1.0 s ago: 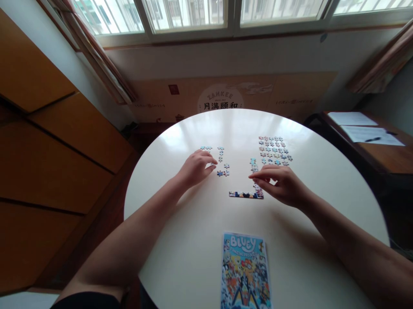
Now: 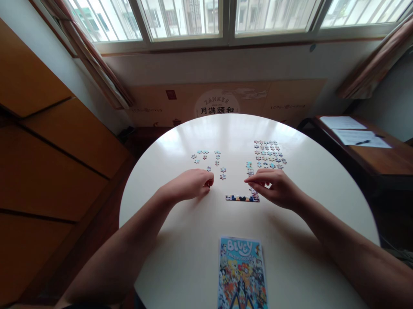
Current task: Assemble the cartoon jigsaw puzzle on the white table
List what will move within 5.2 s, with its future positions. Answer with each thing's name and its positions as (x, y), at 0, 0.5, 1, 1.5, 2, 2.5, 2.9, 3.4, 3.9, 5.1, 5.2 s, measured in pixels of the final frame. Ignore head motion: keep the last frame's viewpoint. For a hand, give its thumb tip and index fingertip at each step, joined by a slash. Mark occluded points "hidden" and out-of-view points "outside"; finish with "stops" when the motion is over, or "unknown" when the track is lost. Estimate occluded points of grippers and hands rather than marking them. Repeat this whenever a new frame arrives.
dark blue and white puzzle piece: (210, 184) (223, 175) (231, 179) (229, 184) (227, 193) stops
left hand: (207, 188)/(211, 189) (223, 177)/(224, 177) (230, 176)/(231, 174) (227, 179)/(229, 179) (226, 195)/(216, 195) (225, 195)/(216, 195) (226, 192)/(216, 194) (227, 192)/(215, 193) (228, 192)/(216, 193) (234, 190)/(217, 193) (233, 191)/(217, 193)
right hand: (250, 184)/(245, 186) (248, 186)/(243, 188) (235, 187)/(234, 186) (233, 188)/(231, 191) (232, 193)/(230, 196) (231, 195)/(229, 198) (231, 195)/(228, 198) (231, 195)/(229, 198) (232, 199)/(228, 202) (255, 183)/(256, 187) (256, 183)/(259, 188)

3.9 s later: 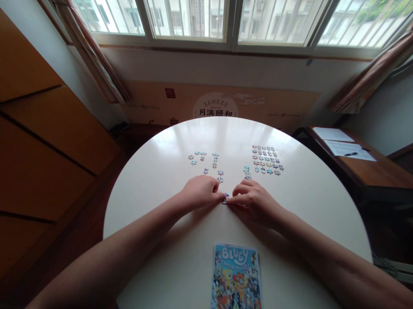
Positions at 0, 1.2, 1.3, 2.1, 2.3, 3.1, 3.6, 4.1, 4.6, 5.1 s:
left hand: (225, 196)/(212, 197) (231, 194)/(213, 196) (230, 195)/(213, 197) (225, 192)/(209, 193) (225, 205)/(210, 198) (218, 175)/(199, 181) (175, 139)/(175, 159) (177, 153)/(176, 159) (182, 163)/(184, 162) (181, 162)/(186, 161)
right hand: (229, 204)/(224, 207) (253, 188)/(253, 192) (254, 189)/(256, 194) (254, 200)/(277, 210) (255, 205)/(280, 213) (255, 203)/(276, 214) (253, 203)/(275, 214) (251, 203)/(274, 215) (249, 195)/(273, 214) (249, 194)/(272, 214)

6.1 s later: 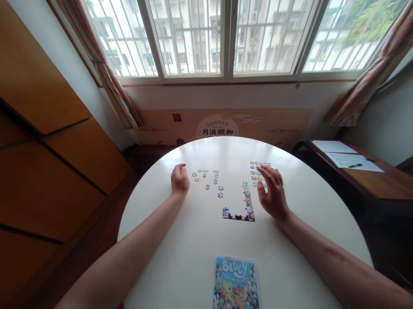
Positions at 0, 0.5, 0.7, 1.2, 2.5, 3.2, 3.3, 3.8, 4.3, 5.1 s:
light blue puzzle edge piece: (206, 171) (206, 171) (206, 171) (206, 171) (205, 169) (236, 172) (240, 177) (242, 181) stops
left hand: (183, 168)/(187, 166) (195, 161)/(197, 162) (196, 159)/(198, 160) (202, 168)/(203, 167) (205, 172)/(206, 171) (233, 172)/(235, 172) (238, 177)/(241, 177) (237, 179)/(241, 180) (238, 179)/(240, 180) (214, 147)/(215, 149)
right hand: (261, 182)/(256, 168) (255, 178)/(247, 169) (259, 174)/(250, 168) (261, 179)/(251, 175) (257, 184)/(246, 182) (253, 184)/(245, 184) stops

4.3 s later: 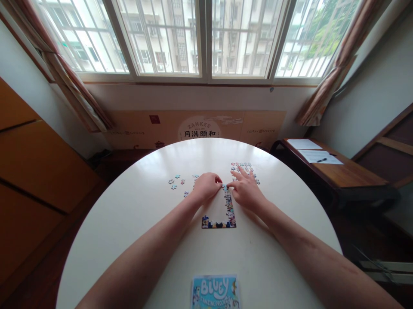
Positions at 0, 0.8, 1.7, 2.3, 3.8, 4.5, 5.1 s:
light blue puzzle edge piece: (174, 186) hidden (174, 189) (178, 188) (218, 187) (220, 187) (216, 187)
left hand: (219, 185)/(222, 185) (192, 152)/(193, 154) (171, 190)/(175, 188) (175, 191)/(178, 188) (215, 186)/(217, 185) (216, 187)/(218, 187) (173, 167)/(176, 166)
right hand: (233, 189)/(226, 188) (233, 189)/(227, 189) (237, 190)/(226, 185) (239, 188)/(229, 187) (228, 189)/(221, 188) (226, 189)/(221, 188) (225, 190)/(222, 190)

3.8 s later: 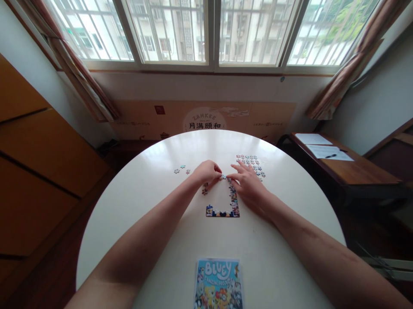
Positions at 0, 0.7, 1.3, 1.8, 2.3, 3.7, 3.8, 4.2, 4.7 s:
light blue puzzle edge piece: (201, 167) (201, 167) (201, 167) (201, 167) (202, 165) (217, 177) stops
left hand: (220, 176)/(221, 176) (220, 178)/(222, 177) (178, 156)/(181, 156) (199, 166)/(202, 165) (200, 167)/(202, 167) (215, 176)/(217, 176) (215, 176)/(217, 176) (213, 164)/(213, 165) (178, 164)/(181, 161)

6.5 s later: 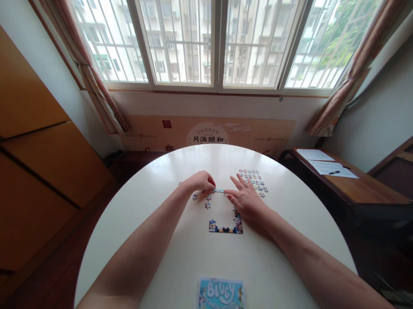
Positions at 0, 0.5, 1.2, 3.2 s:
left hand: (213, 189)/(215, 189) (212, 189)/(215, 190) (214, 189)/(215, 190) (195, 180)/(197, 185)
right hand: (228, 196)/(223, 192) (227, 197)/(223, 194) (230, 193)/(225, 189) outside

